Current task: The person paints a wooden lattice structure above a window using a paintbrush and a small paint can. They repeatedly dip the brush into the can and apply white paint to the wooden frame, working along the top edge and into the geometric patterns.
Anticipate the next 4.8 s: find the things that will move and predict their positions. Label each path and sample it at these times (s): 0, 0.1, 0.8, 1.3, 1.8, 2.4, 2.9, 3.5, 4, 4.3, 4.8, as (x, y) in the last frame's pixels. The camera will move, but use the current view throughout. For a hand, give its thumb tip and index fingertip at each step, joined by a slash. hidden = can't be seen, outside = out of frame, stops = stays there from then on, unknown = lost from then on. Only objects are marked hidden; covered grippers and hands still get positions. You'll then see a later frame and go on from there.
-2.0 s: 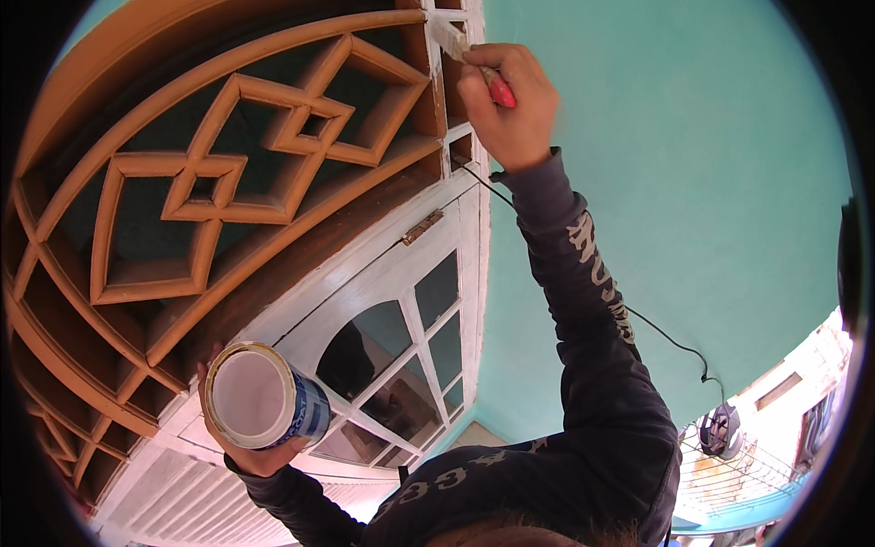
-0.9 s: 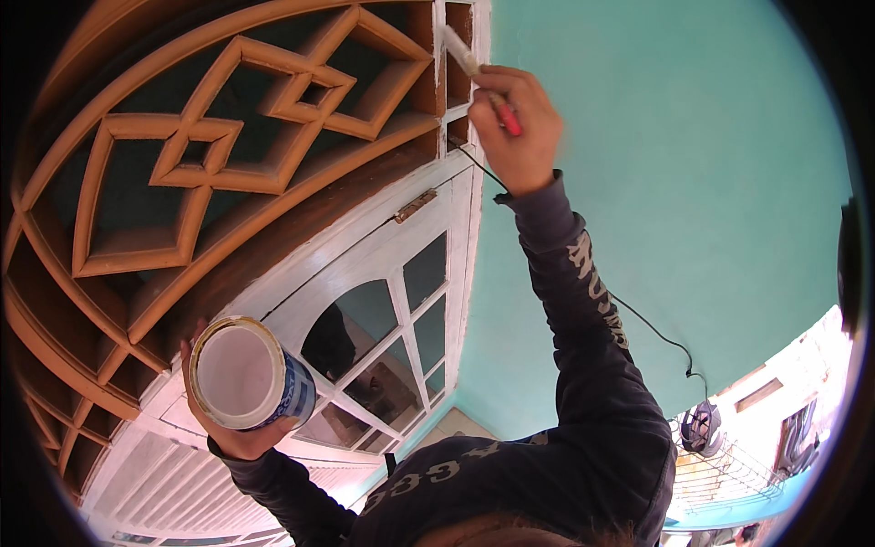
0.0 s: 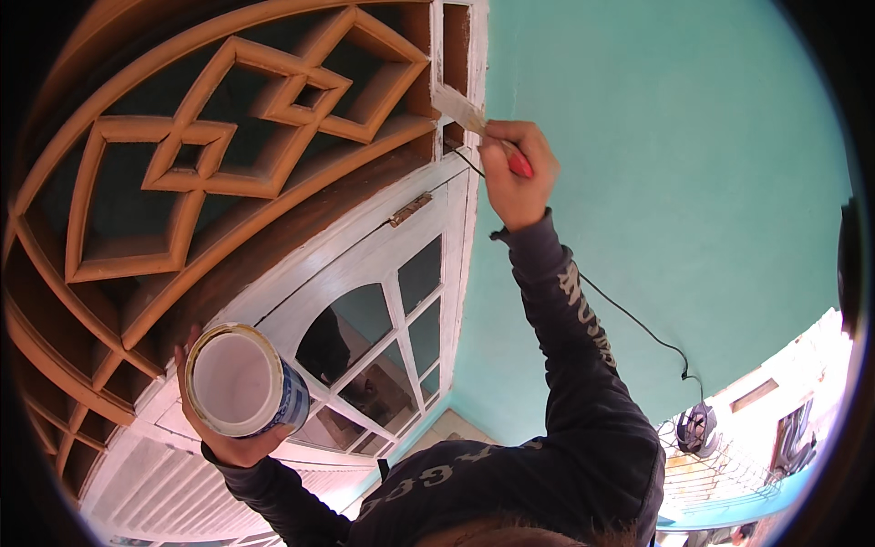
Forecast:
paintbrush with red-tipped handle: (483, 129) (488, 129) (486, 137) (517, 118) (478, 71) (495, 49) (468, 65) (477, 19) (487, 20) (470, 56) (463, 45)
right hand: (490, 139)/(493, 128) (493, 140)/(497, 129) (487, 149)/(490, 139) (529, 119)/(539, 107) (483, 60)/(488, 48) (493, 41)/(494, 28) (466, 51)/(466, 41) (477, 13)/(483, 3) (487, 4)/outside (459, 33)/(467, 28) (466, 11)/(479, 10)

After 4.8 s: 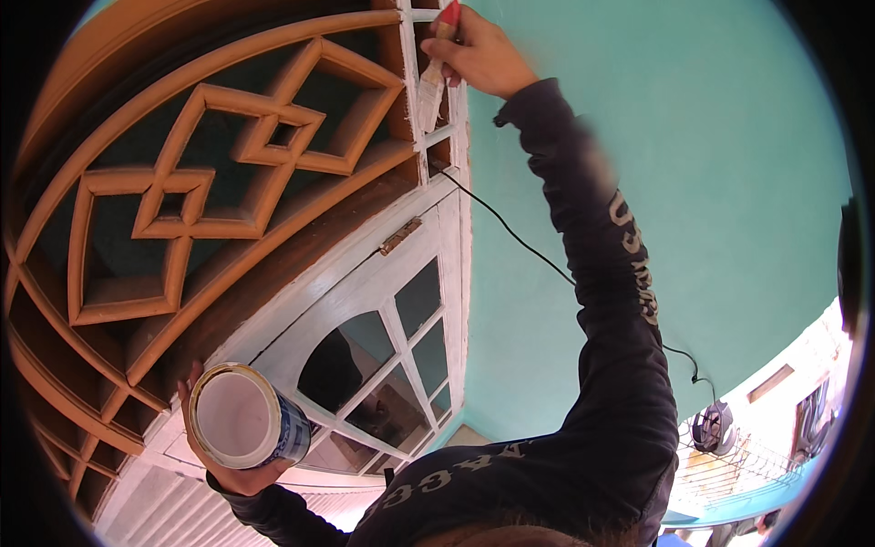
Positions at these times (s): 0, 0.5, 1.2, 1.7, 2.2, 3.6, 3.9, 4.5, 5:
paintbrush with red-tipped handle: (436, 64) (471, 108) (447, 125) (449, 184) (470, 168) (451, 211) (450, 218) (456, 221) (462, 226)
small blue can of white paint: (249, 418) (250, 418) (234, 431) hidden hidden hidden hidden hidden (234, 443)
left hand: (287, 460)/(184, 372) (285, 460)/(185, 374) (262, 464)/(184, 402) unknown
right hand: (436, 28)/(449, 26) (474, 102)/(498, 105) (441, 141)/(462, 139) (441, 193)/(461, 188) (462, 179)/(479, 177) (447, 239)/(465, 232) (441, 245)/(460, 234) (457, 249)/(466, 237) (455, 256)/(467, 245)

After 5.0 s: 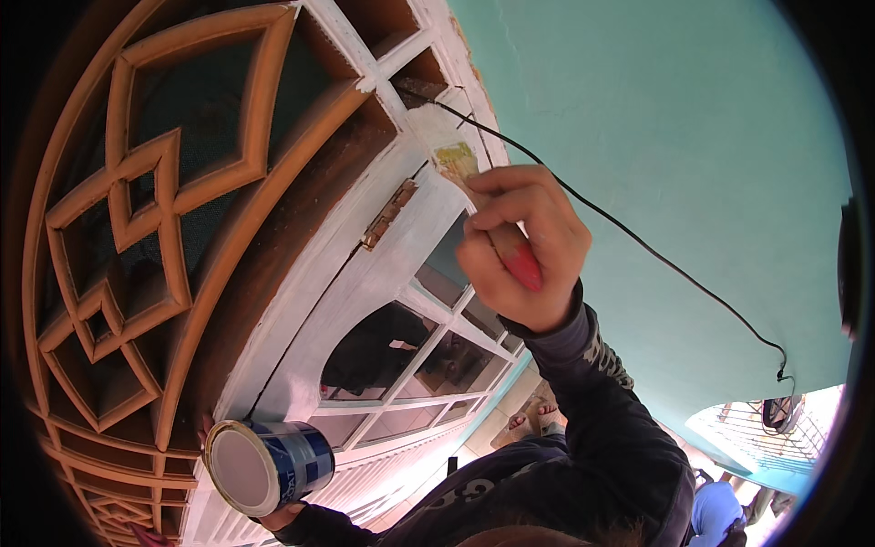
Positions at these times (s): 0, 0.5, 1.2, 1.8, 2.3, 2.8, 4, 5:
paintbrush with red-tipped handle: (473, 189) (464, 191) (442, 198) (396, 95) (412, 135) (437, 124) (493, 370) (372, 476)
small blue can of white paint: (268, 466) (272, 467) (271, 464) (292, 470) (304, 460) (287, 461) (401, 439) (399, 445)
left hand: (262, 456)/(205, 425) (289, 480)/(225, 430) (291, 460)/(237, 407) (285, 420)/(247, 393) (292, 418)/(258, 400) (318, 457)/(268, 418) (446, 461)/(356, 420) (433, 451)/(349, 433)
right hand: (471, 237)/(482, 224) (483, 243)/(471, 238) (468, 235)/(450, 237) (426, 112)/(409, 108) (443, 142)/(422, 141) (471, 165)/(449, 163) (566, 354)/(529, 334) (385, 482)/(365, 475)

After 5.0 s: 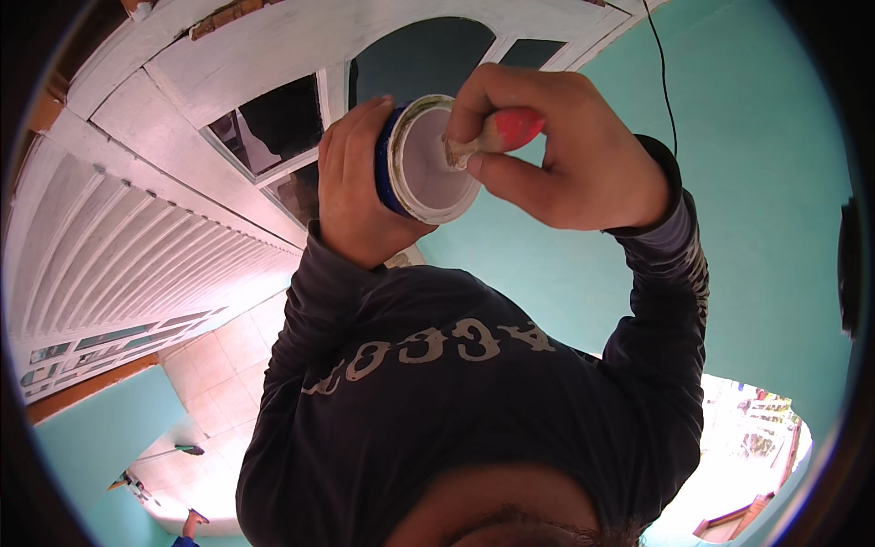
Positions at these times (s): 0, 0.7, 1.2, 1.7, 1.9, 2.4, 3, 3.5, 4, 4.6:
small blue can of white paint: (428, 160) (359, 80) (302, 51) (282, 67) (277, 71) (279, 71) (302, 54) (308, 54) (318, 47) (317, 46)
left hand: (439, 197)/(391, 105) (396, 160)/(322, 6) (336, 128)/outside (304, 135)/(208, 6) (298, 134)/(206, 5) (301, 136)/(211, 10) (328, 131)/outside (337, 133)/outside (361, 120)/outside (350, 118)/outside

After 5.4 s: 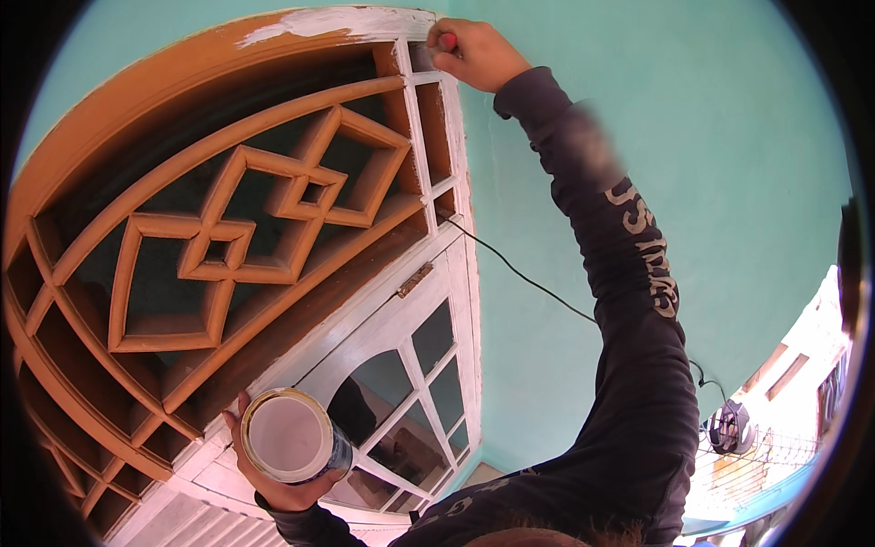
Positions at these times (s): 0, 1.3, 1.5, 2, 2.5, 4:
paintbrush with red-tipped handle: (436, 49) (446, 57) (449, 63) (446, 54) (430, 51) (451, 62)
left hand: (333, 465)/(249, 401) (317, 477)/(217, 404) unknown
right hand: (442, 51)/(440, 37) (443, 50)/(454, 53) (449, 52)/(459, 55) (447, 46)/(455, 54) (427, 50)/(437, 50) (453, 55)/(459, 59)

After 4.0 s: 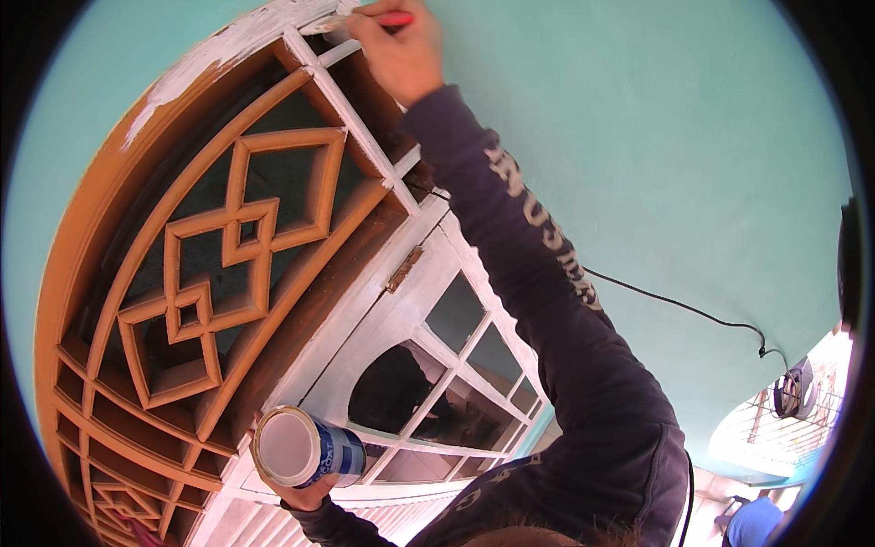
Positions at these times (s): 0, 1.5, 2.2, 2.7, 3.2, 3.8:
paintbrush with red-tipped handle: (355, 22) (361, 43) (357, 37) (381, 22) (358, 10) (514, 314)
small blue can of white paint: (309, 449) (309, 448) (309, 447) (312, 448) (310, 444) (375, 454)
left hand: (333, 477)/(257, 421) (340, 477)/(250, 422) (343, 474)/(249, 420) (344, 477)/(253, 420) (344, 473)/(261, 415) (423, 480)/(338, 438)
right hand: (353, 14)/(365, 14) (382, 58)/(363, 59) (375, 40)/(355, 38) (397, 35)/(371, 33) (383, 11)/(371, 9) (553, 309)/(554, 294)

